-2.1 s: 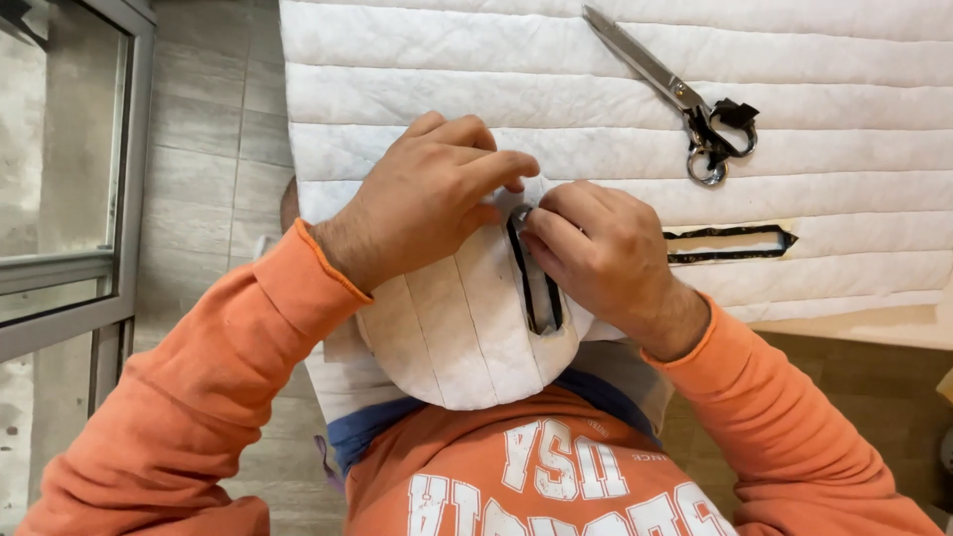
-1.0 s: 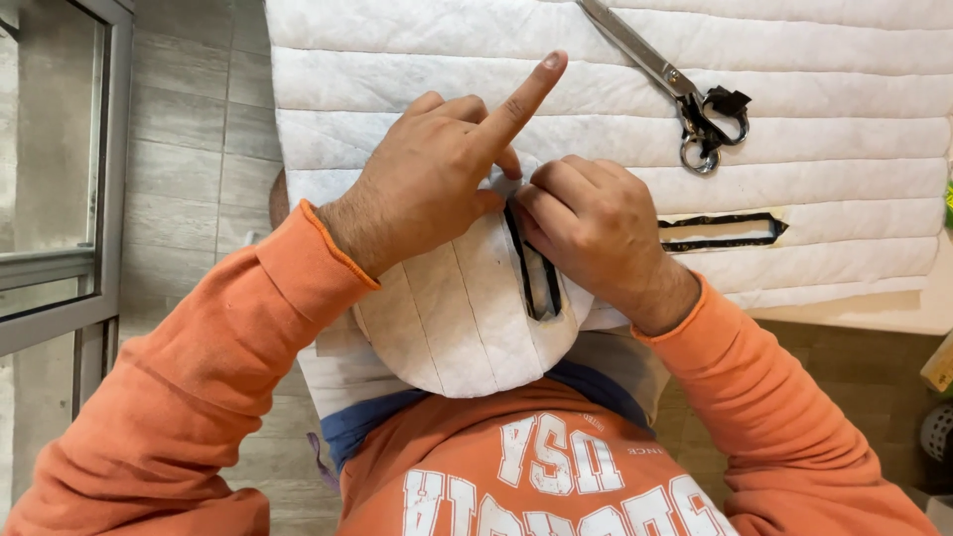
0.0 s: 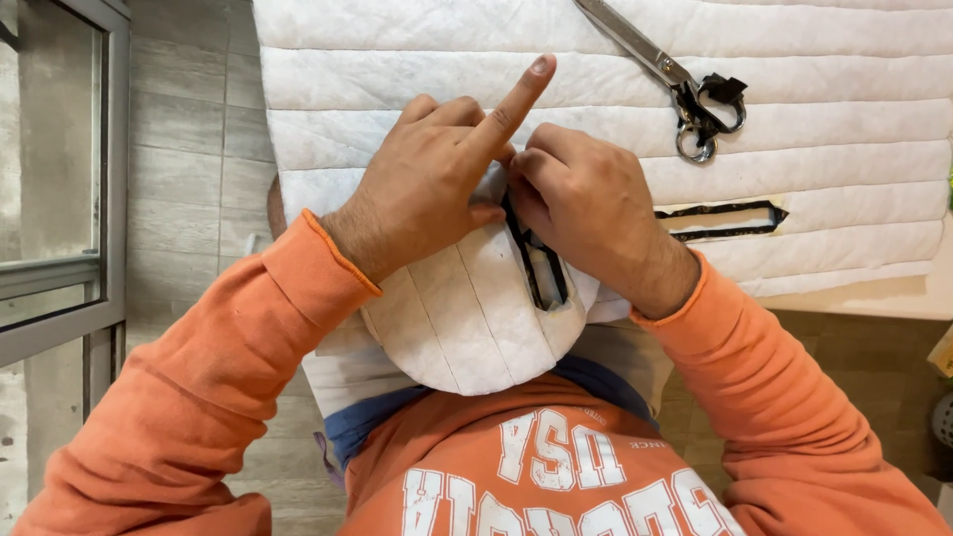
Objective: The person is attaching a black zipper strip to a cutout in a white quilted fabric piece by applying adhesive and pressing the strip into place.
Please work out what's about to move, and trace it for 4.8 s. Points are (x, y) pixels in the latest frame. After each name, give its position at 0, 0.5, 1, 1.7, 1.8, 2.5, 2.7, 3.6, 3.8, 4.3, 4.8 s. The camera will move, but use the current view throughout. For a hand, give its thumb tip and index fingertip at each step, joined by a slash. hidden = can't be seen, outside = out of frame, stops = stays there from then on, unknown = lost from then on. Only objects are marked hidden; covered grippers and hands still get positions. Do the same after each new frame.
round quilted fabric piece with slot, white and black sides: (476, 272) (475, 272) (484, 262) (506, 265) (506, 265) (506, 265) (506, 265) (495, 259) (485, 260) (490, 258) (487, 248)
left hand: (499, 204)/(535, 66) (497, 219)/(523, 60) (494, 188)/(526, 67) (407, 190)/(448, 214) (423, 213)/(448, 217) (671, 403)/(654, 353) (635, 410)/(608, 410) (557, 348)/(543, 235) (556, 342)/(518, 215) (554, 337)/(525, 211) (547, 300)/(578, 188)
right hand: (520, 166)/(537, 182) (524, 168)/(532, 149) (663, 219)/(653, 218) (791, 309)/(803, 302) (773, 310)/(792, 309) (676, 421)/(679, 347) (663, 463)/(666, 369) (581, 278)/(562, 279) (555, 286)/(553, 286) (563, 288)/(555, 294) (575, 273)/(564, 279)

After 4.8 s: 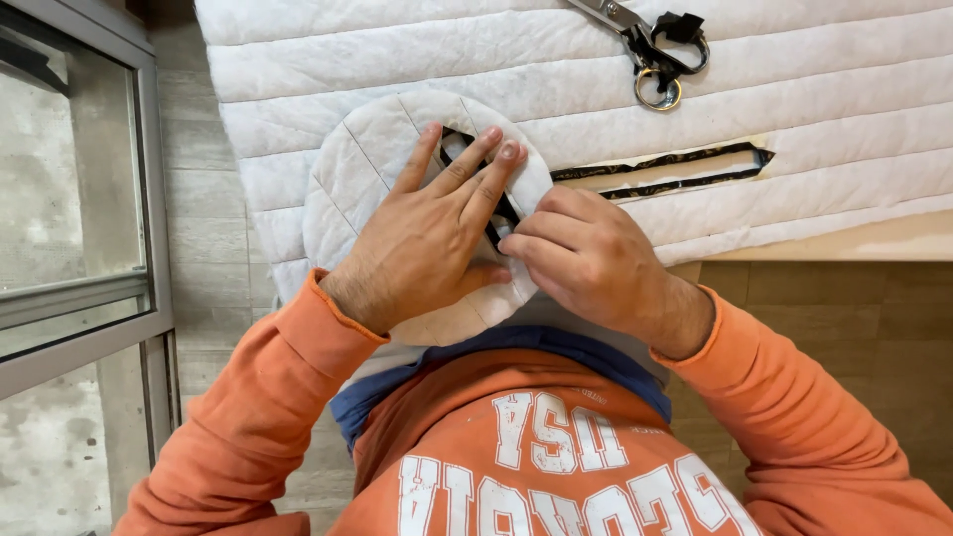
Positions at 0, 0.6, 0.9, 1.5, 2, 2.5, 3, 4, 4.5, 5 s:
round quilted fabric piece with slot, white and black sides: (427, 217) (428, 213) (428, 214) (438, 214) (435, 216) (429, 211) (425, 208) (444, 229) stops
left hand: (510, 269)/(517, 149) (506, 274)/(519, 154) (505, 274)/(518, 155) (519, 283)/(509, 136) (508, 250)/(540, 173) (525, 222)/(543, 163) (512, 245)/(536, 163) (463, 249)/(467, 113) (369, 138)/(332, 39) (283, 349)/(397, 230)
right hand: (521, 235)/(510, 242) (519, 283)/(518, 278) (536, 297)/(535, 290) (543, 303)/(552, 278) (530, 256)/(537, 255) (525, 245)/(538, 269) (523, 256)/(534, 271) (535, 281)/(529, 265) (580, 318)/(577, 312) (633, 365)/(612, 362)

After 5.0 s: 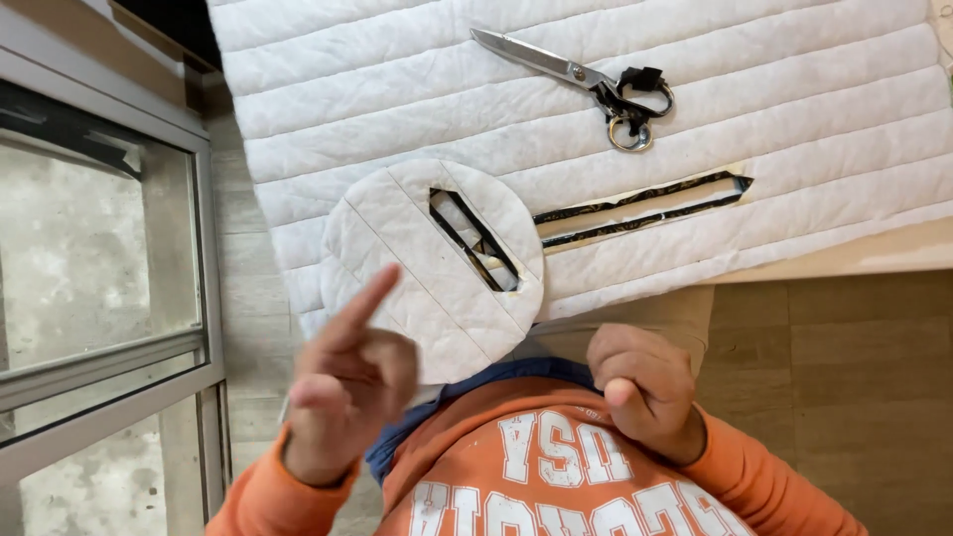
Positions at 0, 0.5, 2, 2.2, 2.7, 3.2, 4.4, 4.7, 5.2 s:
round quilted fabric piece with slot, white and black sides: (433, 270) (433, 270) (428, 265) (429, 261) (428, 262) (431, 268) (431, 285) (401, 243) (414, 231)
left hand: (299, 378)/(396, 276) (598, 478)/(618, 328) (510, 304)/(496, 222) (509, 306)/(505, 230) (504, 310)/(509, 235) (507, 318)/(500, 230) (431, 358)/(440, 338) (285, 275)/(299, 258) (302, 273)/(267, 243)
right hand: (612, 387)/(603, 386) (743, 402)/(670, 209) (531, 303)/(518, 284) (537, 319)/(524, 298) (542, 331)/(530, 306) (534, 363)/(540, 323) (664, 346)/(651, 350) (635, 328)/(637, 330) (631, 321)/(637, 320)

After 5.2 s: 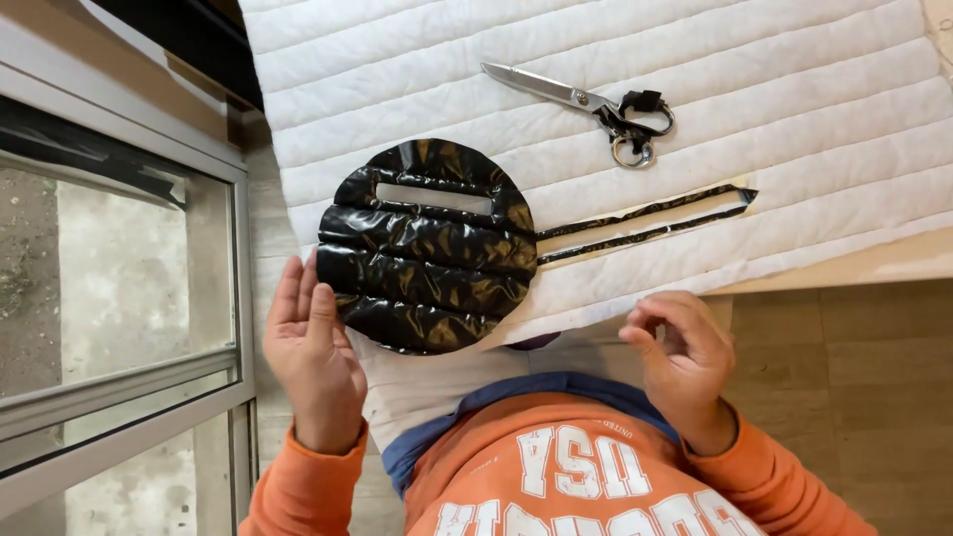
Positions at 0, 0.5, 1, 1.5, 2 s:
round quilted fabric piece with slot, white and black sides: (426, 247) (433, 277) (536, 344) (575, 312) (796, 182)
left hand: (323, 287)/(293, 261) (355, 265)/(319, 216) (414, 356)/(346, 268) (473, 309)/(445, 244) (434, 308)/(427, 292)
right hand: (631, 325)/(638, 325) (666, 320)/(653, 319) (608, 294)/(578, 272) (626, 300)/(624, 299) (884, 141)/(897, 131)

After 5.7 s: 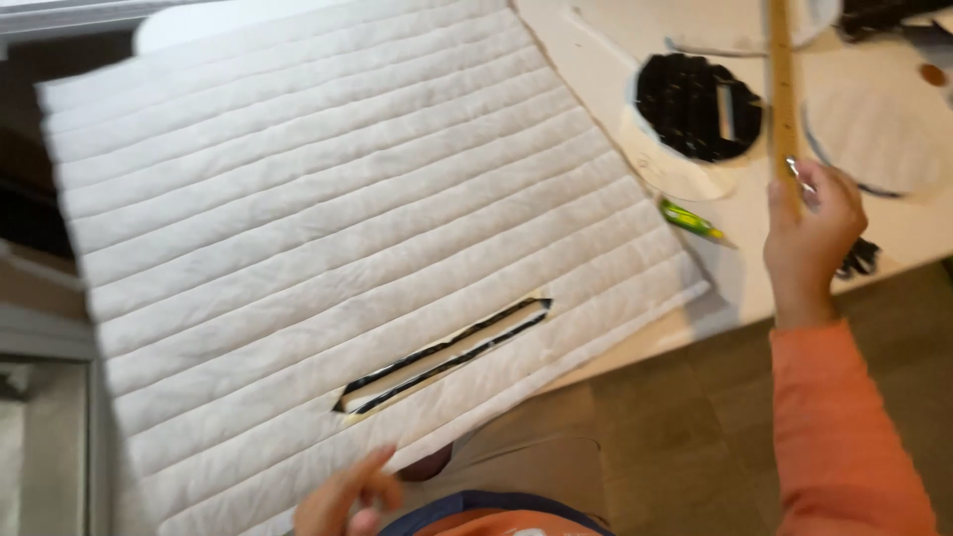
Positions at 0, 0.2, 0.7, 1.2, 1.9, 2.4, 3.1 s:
left hand: (385, 507)/(388, 429) (430, 508)/(432, 369) (312, 379)/(342, 348) (382, 385)/(385, 382) (362, 379)/(364, 397) (389, 390)/(391, 364) (402, 411)/(407, 426)
right hand: (772, 192)/(791, 169) (515, 507)/(464, 379) outside/(391, 471) outside/(421, 420) outside/(435, 411) (560, 517)/(475, 362) (505, 444)/(503, 476)

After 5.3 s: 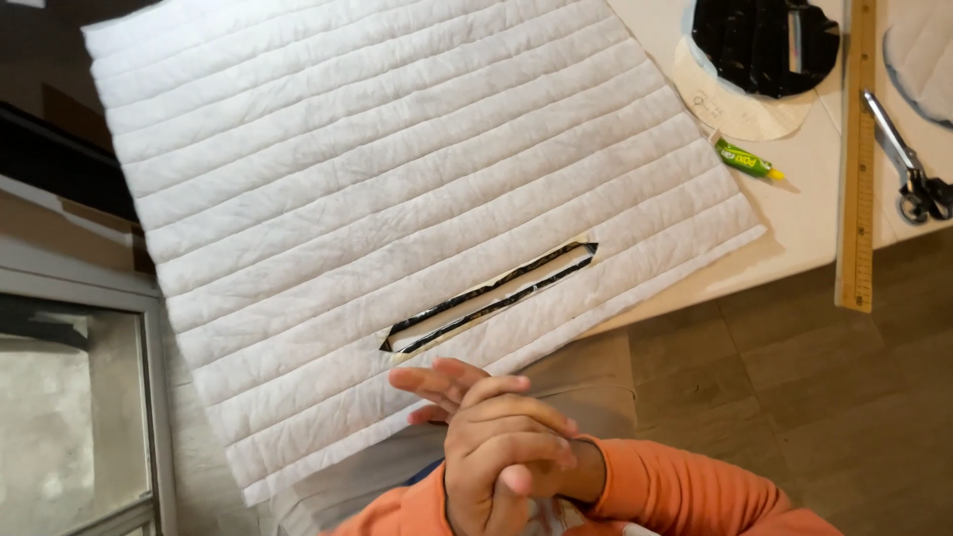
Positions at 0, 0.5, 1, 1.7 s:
large white quilted fabric panel with slot: (395, 171) (395, 171) (395, 171) (392, 199)
left hand: (515, 484)/(565, 454) (582, 498)/(555, 412) (361, 483)/(317, 435) (190, 511)/(203, 473)
right hand: (491, 415)/(441, 363) (575, 373)/(485, 299) (607, 333)/(632, 255) (688, 305)/(651, 294)

